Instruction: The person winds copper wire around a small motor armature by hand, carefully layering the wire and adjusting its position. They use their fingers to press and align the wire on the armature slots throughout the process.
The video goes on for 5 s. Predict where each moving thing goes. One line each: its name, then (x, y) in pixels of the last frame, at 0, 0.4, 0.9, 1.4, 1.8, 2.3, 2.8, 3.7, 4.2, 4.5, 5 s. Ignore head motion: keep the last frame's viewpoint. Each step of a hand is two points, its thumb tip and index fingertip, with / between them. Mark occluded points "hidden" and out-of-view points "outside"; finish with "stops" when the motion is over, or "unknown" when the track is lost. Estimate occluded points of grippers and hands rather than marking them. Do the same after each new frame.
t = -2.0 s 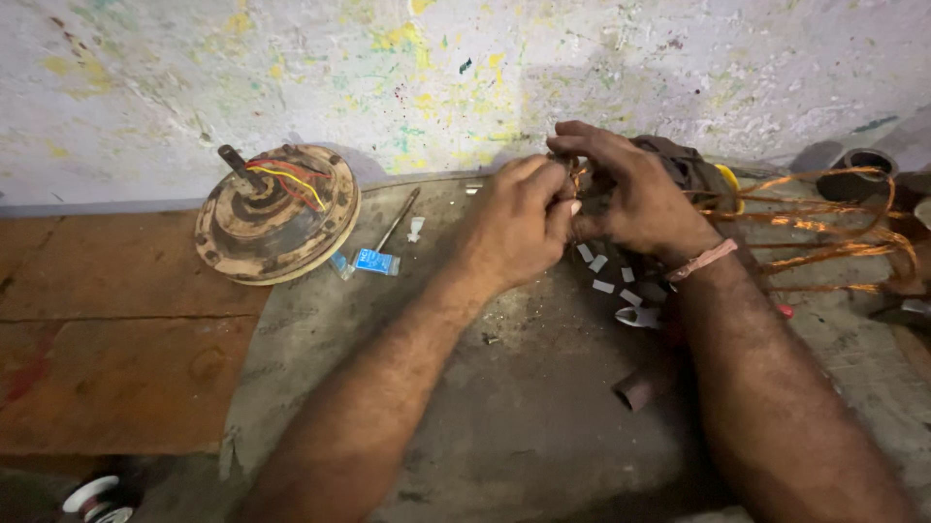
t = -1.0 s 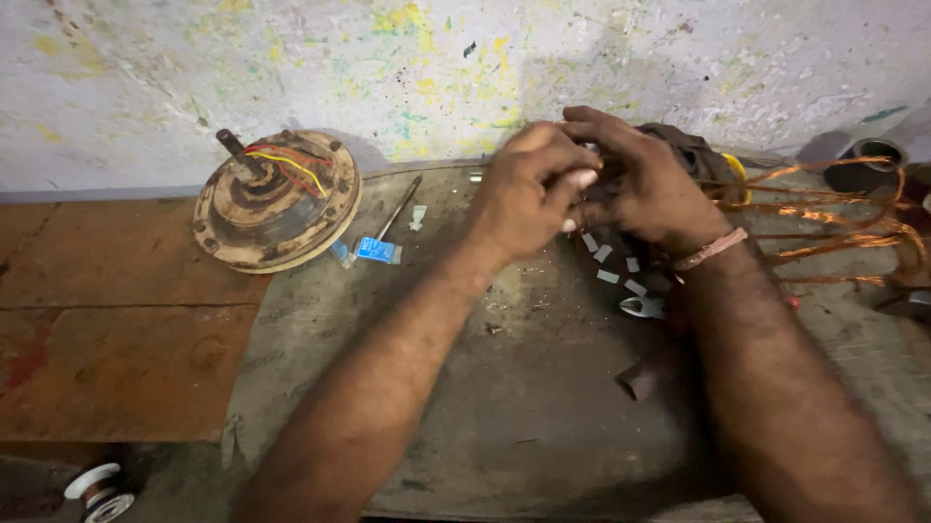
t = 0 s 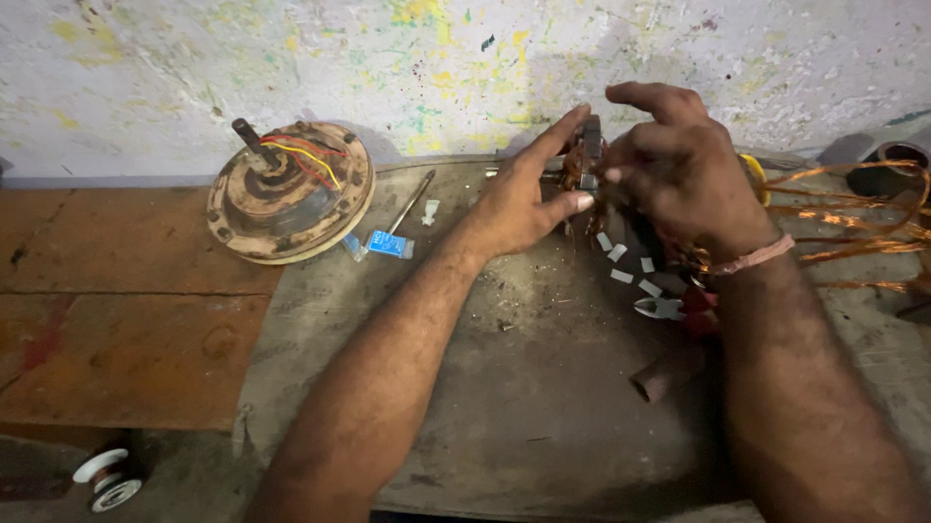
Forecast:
left hand: (593, 203)/(584, 105) (591, 203)/(587, 109) (589, 200)/(586, 110) (586, 207)/(588, 111) (588, 208)/(592, 110) (598, 209)/(590, 112) (599, 209)/(570, 94) stops
right hand: (605, 178)/(609, 172) (621, 187)/(613, 166) (634, 178)/(622, 162) (602, 174)/(618, 162) (597, 161)/(617, 163) (651, 115)/(645, 106) (612, 162)/(589, 144) (646, 172)/(635, 168) (602, 166)/(610, 152) (609, 141)/(624, 131) (603, 136)/(620, 127)

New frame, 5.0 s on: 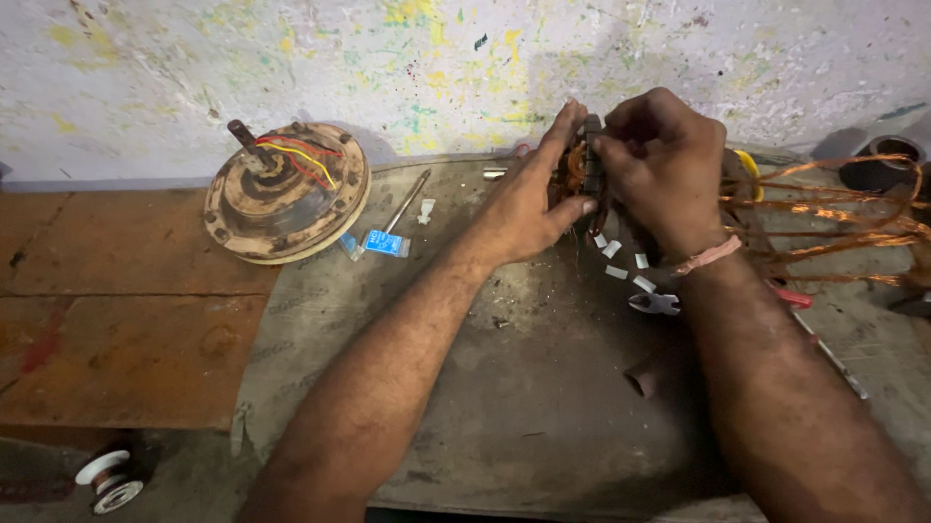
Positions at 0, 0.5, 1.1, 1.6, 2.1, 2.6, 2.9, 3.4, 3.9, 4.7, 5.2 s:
right hand: (600, 136)/(617, 127) (632, 127)/(642, 114) (625, 137)/(632, 126) (666, 128)/(659, 113) (615, 187)/(612, 158) (609, 165)/(601, 140) (622, 154)/(612, 134) (598, 174)/(596, 160) (628, 127)/(618, 123) (598, 146)/(596, 121) (608, 140)/(611, 142)

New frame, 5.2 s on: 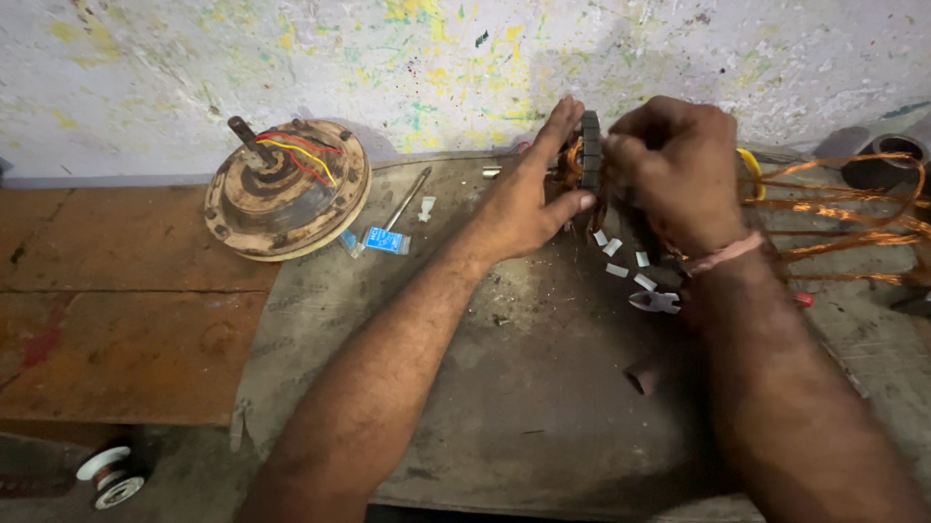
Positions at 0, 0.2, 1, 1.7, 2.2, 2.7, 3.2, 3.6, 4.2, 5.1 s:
right hand: (610, 140)/(613, 141) (626, 144)/(624, 141) (607, 146)/(608, 140) (616, 141)/(622, 142) (643, 133)/(657, 103) (602, 166)/(606, 154) (590, 174)/(604, 153) (604, 153)/(612, 149) (622, 134)/(627, 127) (608, 154)/(621, 136)

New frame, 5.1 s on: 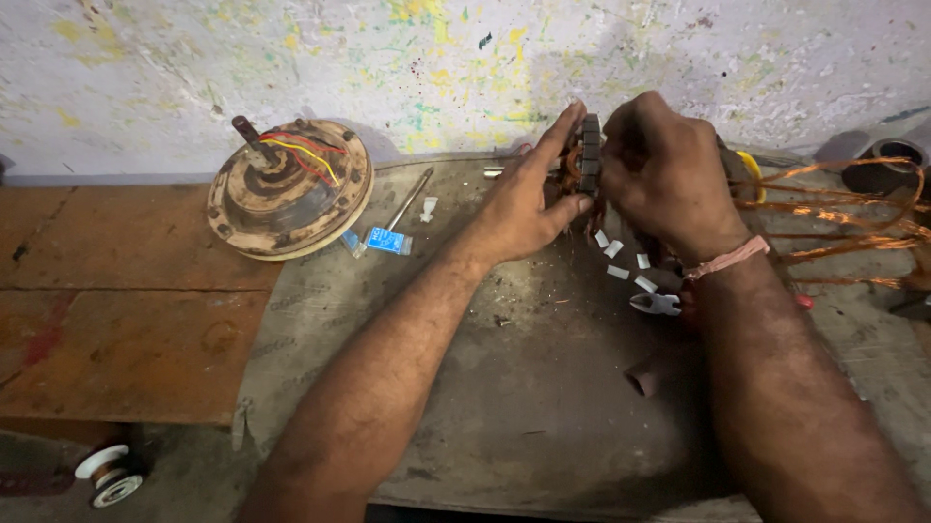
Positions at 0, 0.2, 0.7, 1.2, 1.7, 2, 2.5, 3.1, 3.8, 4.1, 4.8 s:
small motor armature with copper windings: (586, 161) (588, 161) (589, 163) (585, 161) (578, 159) (578, 163) (581, 148) (579, 143) (591, 146) stops
left hand: (592, 207)/(575, 102) (592, 209)/(577, 101) (594, 208)/(574, 105) (590, 206)/(571, 101) (584, 201)/(564, 98) (582, 201)/(575, 107) (582, 191)/(573, 96) (600, 193)/(573, 105) (608, 206)/(590, 115) (609, 204)/(585, 113) (609, 206)/(581, 120)
right hand: (607, 152)/(621, 135) (611, 147)/(626, 120) (619, 139)/(638, 116) (650, 130)/(650, 102) (601, 184)/(603, 145) (616, 147)/(616, 153) (628, 161)/(638, 118) (625, 165)/(622, 143) (639, 156)/(637, 152) (637, 148)/(659, 96) (613, 158)/(607, 138)

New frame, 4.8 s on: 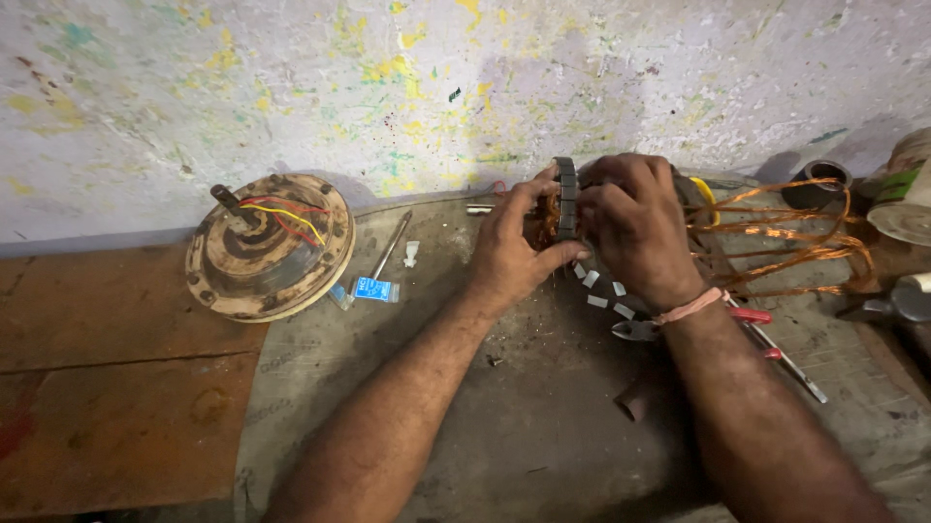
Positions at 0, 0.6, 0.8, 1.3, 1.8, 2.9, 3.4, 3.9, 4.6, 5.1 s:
right hand: (587, 213)/(582, 198) (593, 219)/(587, 208) (588, 223)/(576, 199) (584, 227)/(582, 213) (601, 231)/(596, 213) (593, 207)/(597, 187) (617, 197)/(632, 183) (622, 207)/(615, 184) (621, 202)/(621, 182) (614, 198)/(628, 161)

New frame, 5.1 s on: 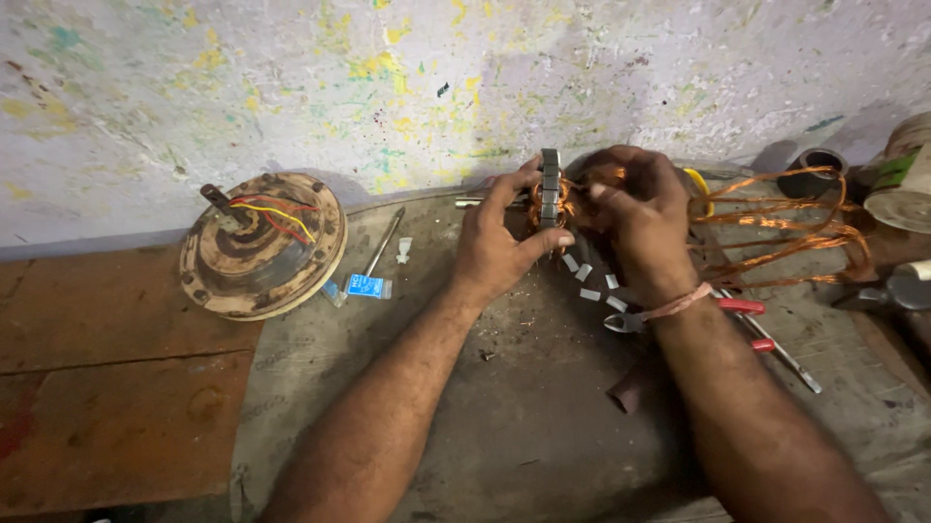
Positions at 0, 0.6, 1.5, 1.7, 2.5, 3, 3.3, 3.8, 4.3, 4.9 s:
right hand: (599, 189)/(613, 152) (600, 191)/(593, 170) (609, 186)/(606, 175) (605, 183)/(605, 170) (621, 203)/(640, 163) (570, 202)/(561, 173) (567, 211)/(556, 177) (563, 211)/(555, 193) (561, 210)/(560, 199) (552, 204)/(563, 195)

